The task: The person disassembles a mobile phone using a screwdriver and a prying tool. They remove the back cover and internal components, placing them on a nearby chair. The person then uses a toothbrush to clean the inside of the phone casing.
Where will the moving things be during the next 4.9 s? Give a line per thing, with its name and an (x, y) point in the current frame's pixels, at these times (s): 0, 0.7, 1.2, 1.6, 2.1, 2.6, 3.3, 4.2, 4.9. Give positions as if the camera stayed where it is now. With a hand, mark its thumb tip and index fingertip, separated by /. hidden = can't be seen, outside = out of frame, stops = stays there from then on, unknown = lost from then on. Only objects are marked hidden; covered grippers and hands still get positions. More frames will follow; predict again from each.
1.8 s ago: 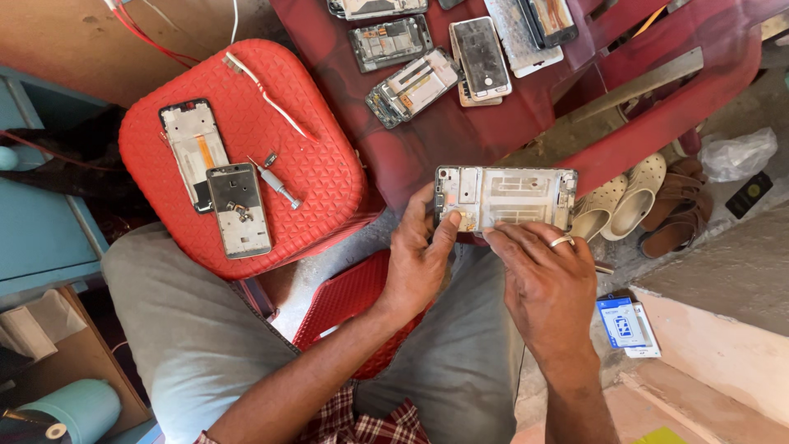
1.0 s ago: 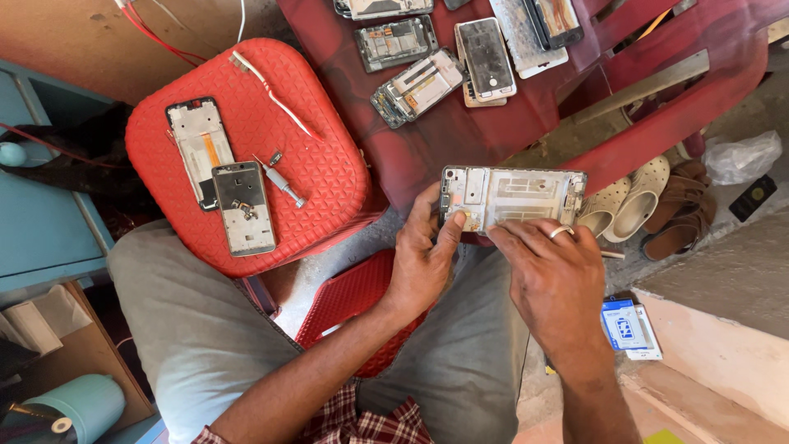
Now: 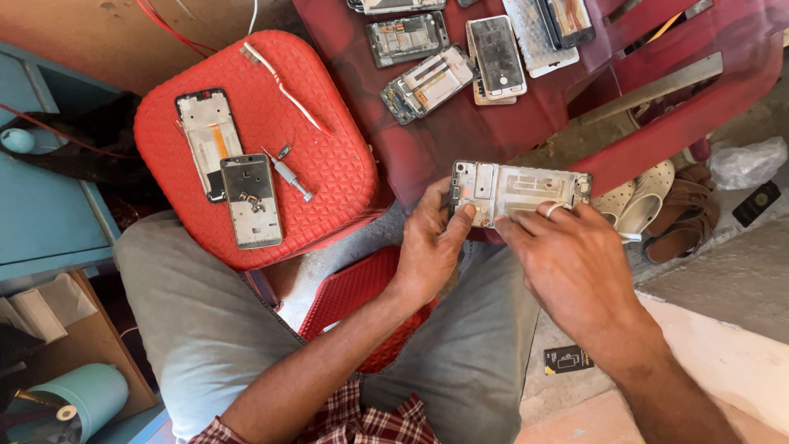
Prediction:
thin metal prying tool: (626, 237) (627, 223) (629, 217) (623, 211) (629, 217) (626, 202) (628, 206) (631, 201) (640, 219)
right hand: (529, 251)/(507, 220) (525, 245)/(508, 220) (530, 243)/(511, 221) (530, 245)/(515, 224) (535, 245)/(515, 223) (533, 245)/(513, 225) (535, 247)/(518, 227) (545, 246)/(515, 223) (545, 246)/(523, 224)

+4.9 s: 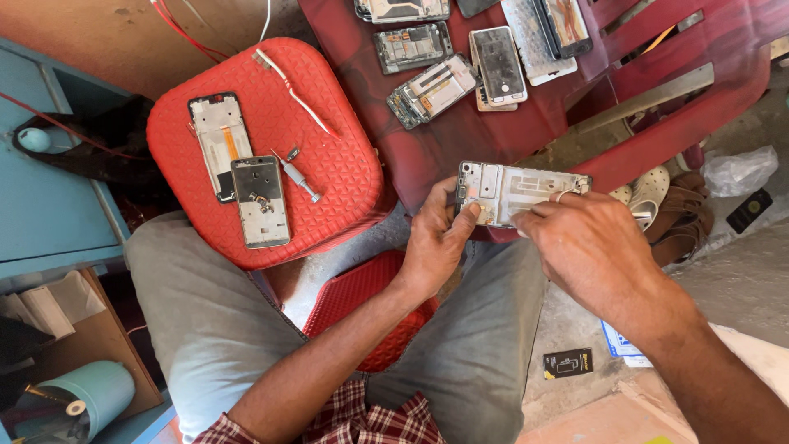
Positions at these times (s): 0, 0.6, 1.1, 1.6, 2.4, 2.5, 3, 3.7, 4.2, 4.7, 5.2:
thin metal prying tool: (639, 216) (647, 230) (576, 244) (516, 256) (507, 245) (507, 240) (506, 242) (508, 244) (500, 258) stops
right hand: (546, 243)/(525, 221) (540, 242)/(531, 226) (524, 242)/(521, 226) (519, 260)/(509, 226) (492, 243)/(503, 232) (495, 239)/(506, 231) (498, 248)/(505, 229) (499, 249)/(495, 224) (507, 259)/(494, 225) stops

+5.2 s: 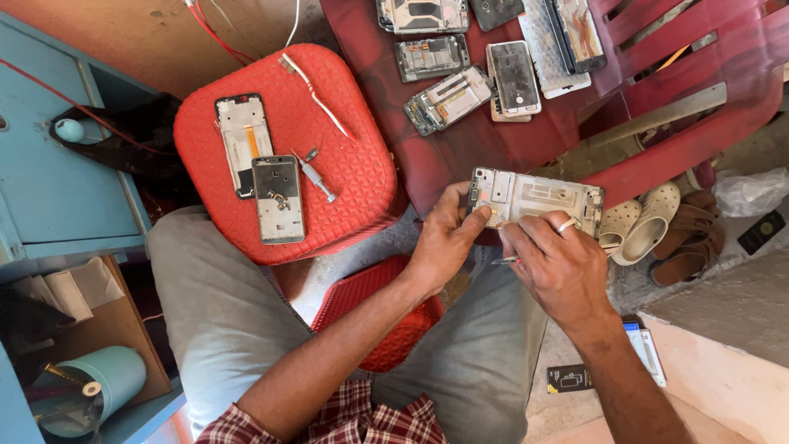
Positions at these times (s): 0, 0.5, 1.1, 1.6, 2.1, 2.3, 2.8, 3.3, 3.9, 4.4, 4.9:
thin metal prying tool: (512, 259) (507, 259) (508, 259) (504, 260) (501, 256) (501, 256) (501, 253) (501, 252) (499, 250) (518, 255) (510, 250)
right hand: (514, 262)/(507, 227) (510, 258)/(502, 226) (504, 248)/(499, 222) (504, 243)/(500, 220) (507, 244)/(499, 218) (507, 245)/(500, 219) (509, 255)/(498, 221) (506, 242)/(499, 219) (509, 245)/(499, 220) (503, 241)/(509, 219) (508, 245)/(507, 218)

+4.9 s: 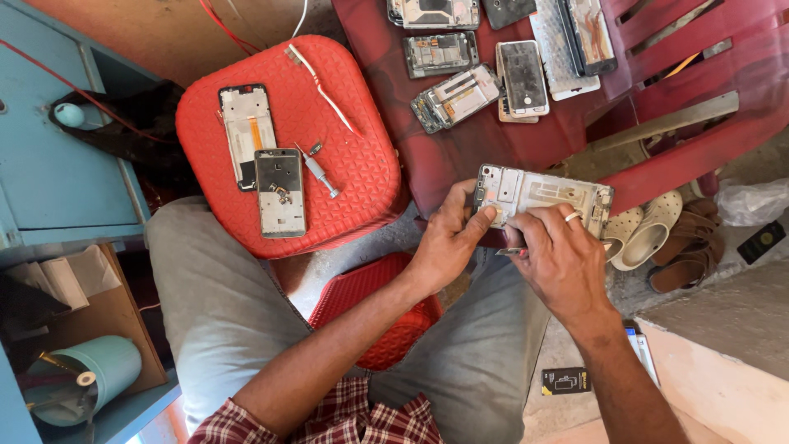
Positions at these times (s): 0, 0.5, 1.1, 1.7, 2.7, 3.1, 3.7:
silver phone chassis with exposed interior: (544, 202) (542, 202) (540, 203) (537, 203) (540, 216) (538, 232) (548, 235)
thin metal prying tool: (515, 252) (514, 252) (509, 254) (513, 254) (584, 247) (589, 281) hidden
left hand: (490, 209)/(485, 186) (489, 208)/(484, 186) (491, 210)/(484, 186) (491, 211)/(484, 188) (493, 216)/(488, 193) (493, 217)/(490, 195) (452, 313)/(451, 315)
right hand: (513, 247)/(514, 219) (520, 250)/(507, 219) (511, 247)/(512, 224) (507, 240)/(514, 221) (559, 216)/(549, 215) (568, 245)/(563, 229) (468, 321)/(472, 309)

